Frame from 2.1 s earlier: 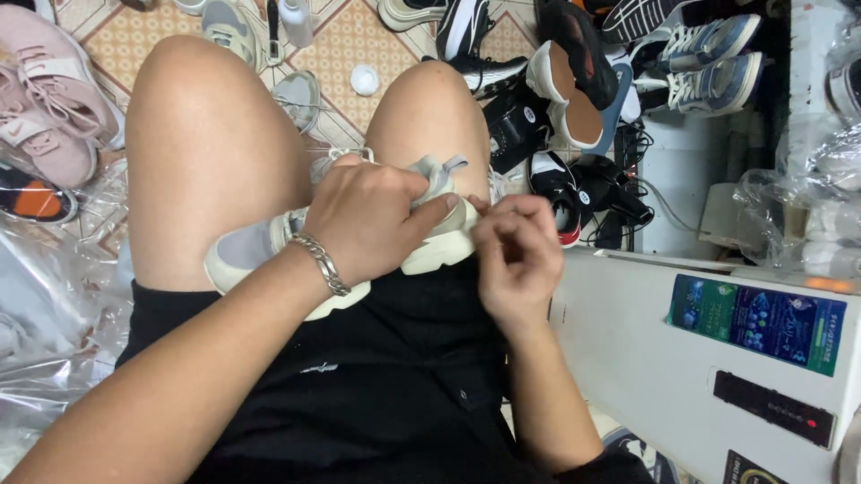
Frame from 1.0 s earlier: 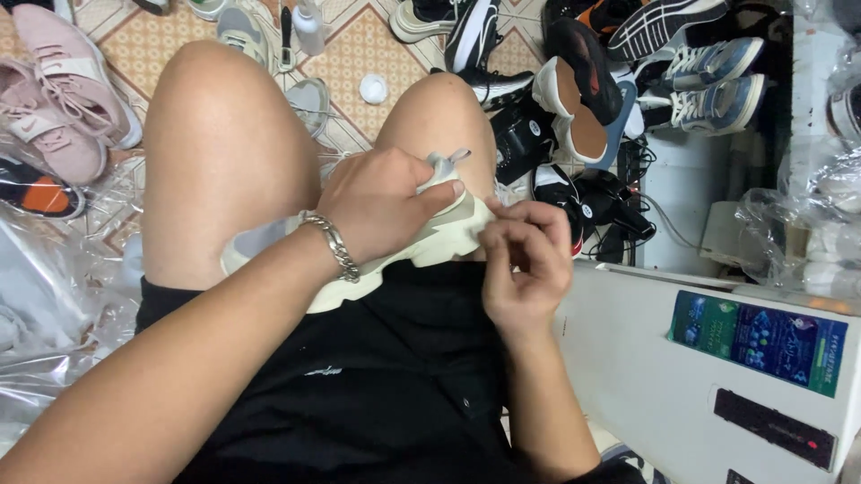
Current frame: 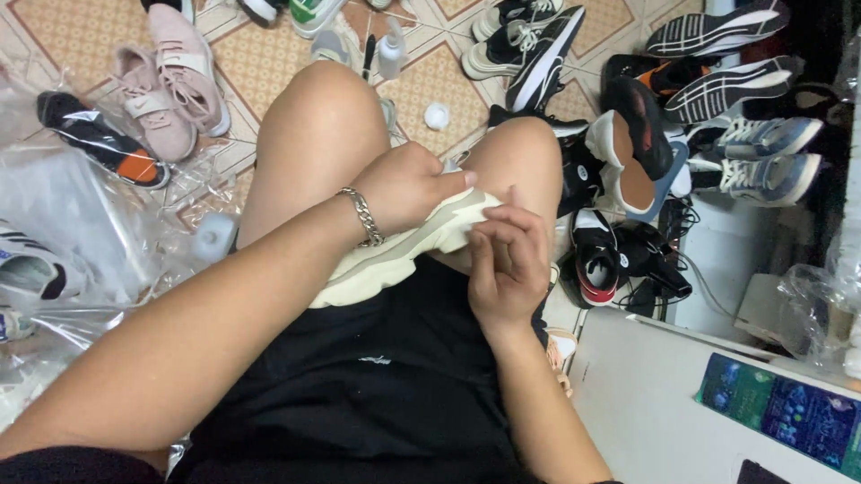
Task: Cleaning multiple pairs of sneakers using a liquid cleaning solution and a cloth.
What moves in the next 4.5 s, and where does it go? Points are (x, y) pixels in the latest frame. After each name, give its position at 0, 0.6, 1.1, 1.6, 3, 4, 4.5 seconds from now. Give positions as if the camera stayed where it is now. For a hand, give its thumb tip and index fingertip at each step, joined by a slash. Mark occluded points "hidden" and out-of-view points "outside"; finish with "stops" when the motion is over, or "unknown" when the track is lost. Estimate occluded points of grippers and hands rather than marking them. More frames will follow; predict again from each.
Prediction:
left hand: (471, 183)/(433, 209) (449, 173)/(413, 210) (453, 162)/(422, 196) (451, 155)/(423, 190) (450, 155)/(427, 190) (446, 152)/(430, 183) (448, 149)/(433, 179)
right hand: (470, 222)/(471, 226) (421, 243)/(423, 252) (410, 255)/(410, 265) (399, 261)/(397, 278) (393, 271)/(396, 288) (383, 273)/(386, 293) (394, 273)/(398, 285)

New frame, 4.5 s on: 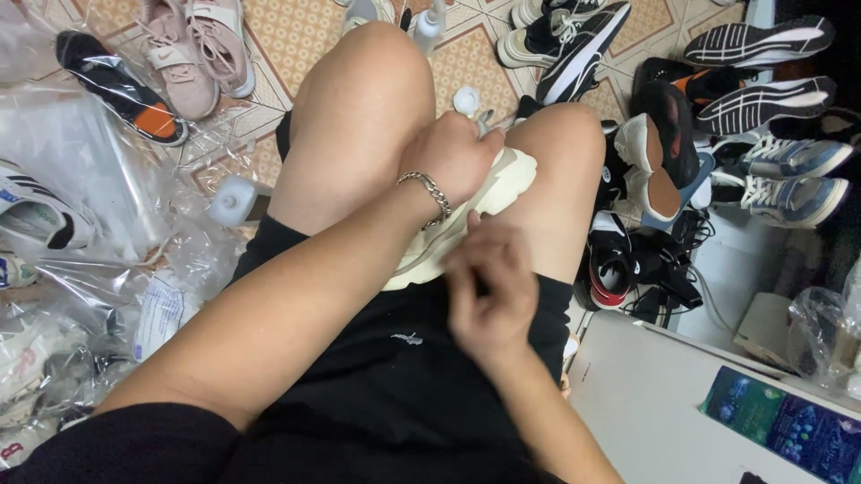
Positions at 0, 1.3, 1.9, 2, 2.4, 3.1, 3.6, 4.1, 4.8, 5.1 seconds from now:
cream and grey chunky sneaker: (452, 219) (429, 224) (452, 207) (457, 207) (467, 218) (472, 197) (471, 195) (486, 220) (491, 243) (488, 245)
small white cloth wad: hidden hidden hidden hidden (508, 252) (488, 276) (473, 294) (531, 254) (566, 251) (574, 246)
left hand: (504, 137)/(479, 166) (464, 188)/(464, 154) (459, 296)/(466, 230) (461, 292)/(471, 230) (473, 292)/(484, 217) (479, 290)/(491, 209) (482, 293)/(498, 219) (502, 275)/(508, 188) (539, 276)/(557, 217) (543, 276)/(556, 225)
right hand: (443, 255)/(444, 267) (465, 245)/(462, 255) (483, 276)/(482, 283) (483, 277)/(481, 282) (506, 263)/(507, 272) (491, 284)/(494, 289) (502, 281)/(505, 292) (536, 253)/(536, 256) (570, 258)/(566, 269) (581, 244)/(574, 262)

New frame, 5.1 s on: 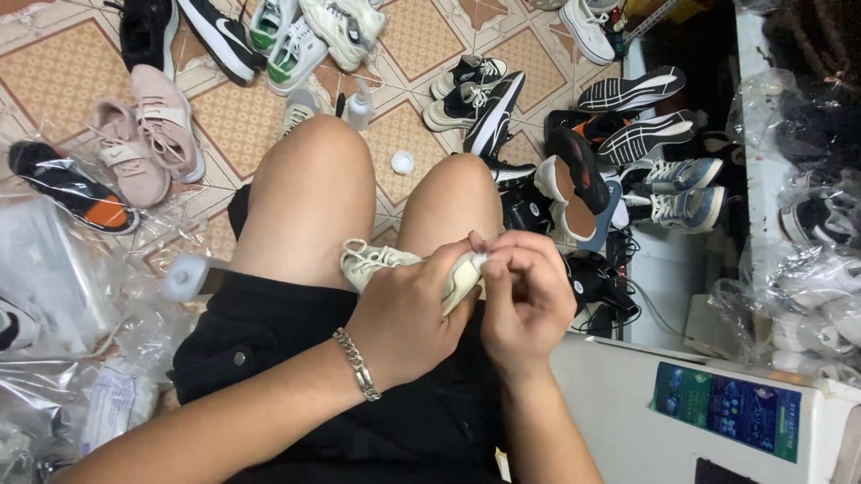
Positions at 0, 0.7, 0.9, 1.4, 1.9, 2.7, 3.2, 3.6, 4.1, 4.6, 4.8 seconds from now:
cream and grey chunky sneaker: (410, 273) (405, 275) (405, 271) (400, 273) (398, 269) (384, 267) (379, 269) (375, 270) (401, 270) (432, 294) (447, 293)
small white cloth wad: (478, 261) (485, 261) (481, 271) (478, 284) (472, 297) (538, 270) (501, 291) (489, 293) (483, 290) (492, 295) (496, 297)
left hand: (463, 292)/(467, 246) (470, 294)/(474, 251) (468, 301)/(470, 257) (472, 301)/(471, 270) (473, 303)/(482, 250) (441, 299)/(485, 251) (435, 298)/(477, 252) (432, 296)/(467, 251) (322, 297)/(341, 222) (383, 347)/(404, 291) (389, 359)/(423, 292)
right hand: (482, 258)/(482, 275) (493, 255)/(486, 276) (484, 265)/(481, 289) (482, 276)/(484, 291) (486, 282)/(486, 294) (544, 281)/(547, 276) (510, 289)/(513, 286) (494, 291)/(494, 293) (488, 289)/(493, 286) (485, 301)/(484, 302) (502, 296)/(499, 300)

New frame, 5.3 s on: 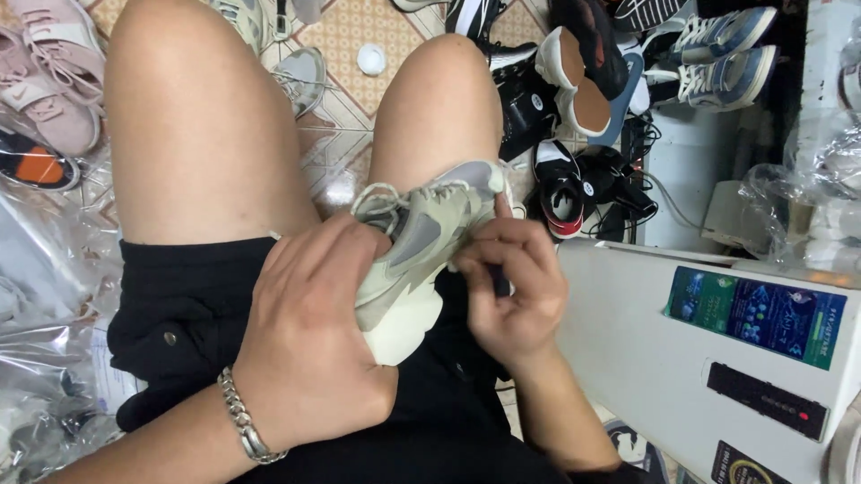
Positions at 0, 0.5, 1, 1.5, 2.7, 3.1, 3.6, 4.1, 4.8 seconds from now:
cream and grey chunky sneaker: (424, 253) (422, 254) (419, 247) (421, 250) (435, 241) (433, 248) (298, 123) (269, 80) (349, 184)
small white cloth wad: (453, 266) hidden hidden hidden hidden hidden (496, 239) (557, 154) (515, 134)
left hand: (379, 336)/(394, 262) (373, 341)/(379, 267) (377, 334)/(372, 264) (377, 338)/(375, 270) (379, 340)/(392, 286) (374, 336)/(386, 292) (265, 216)/(243, 175) (302, 170)/(237, 99) (352, 200)/(351, 197)
right hand: (472, 259)/(470, 258) (458, 261)/(463, 264) (445, 256)/(445, 260) (445, 258)/(444, 264) (423, 299)/(430, 303) (434, 300)/(433, 304) (508, 242)/(509, 236) (551, 178)/(566, 149) (528, 149)/(532, 128)

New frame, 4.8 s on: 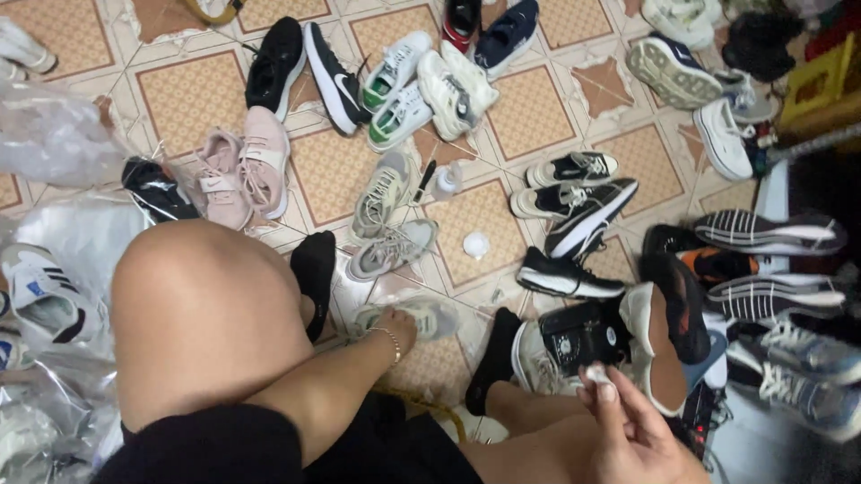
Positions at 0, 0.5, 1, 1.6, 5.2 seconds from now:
cream and grey chunky sneaker: (410, 320) hidden hidden hidden (425, 352)
cream and grey chunky sneaker: (385, 194) (385, 194) (385, 194) (385, 194) (305, 170)
translucent plastic solution bottle: hidden hidden (240, 292) (153, 434) (222, 347)
small white cloth wad: (597, 375) (594, 318) (563, 371) (408, 411) outside
left hand: (407, 337)/(407, 332) (225, 280)/(227, 235) (269, 298)/(226, 286) (308, 414)/(247, 405) (265, 198)/(278, 185)
right hand: (608, 397)/(616, 377) (599, 332)/(602, 306) (557, 375)/(564, 359) (413, 441)/(428, 390) outside

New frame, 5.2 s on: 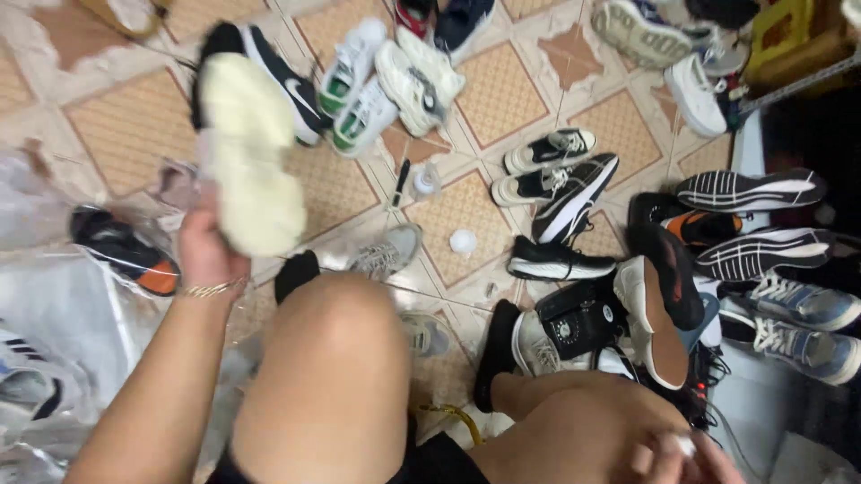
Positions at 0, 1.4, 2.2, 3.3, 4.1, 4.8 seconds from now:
cream and grey chunky sneaker: (250, 155) (422, 453) (413, 435) (419, 448) (420, 431) (424, 447)
small white cloth wad: (683, 445) hidden hidden hidden (553, 386) hidden
left hand: (213, 197)/(223, 178) (405, 438)/(398, 414) (394, 428)/(389, 411) (403, 425)/(399, 421) (387, 422)/(377, 404) (399, 429)/(386, 425)
right hand: (659, 430)/(695, 429) (543, 427)/(543, 441) (535, 429)/(532, 448) (547, 392)/(540, 404) (560, 392)/(553, 399) (548, 421)/(545, 431)

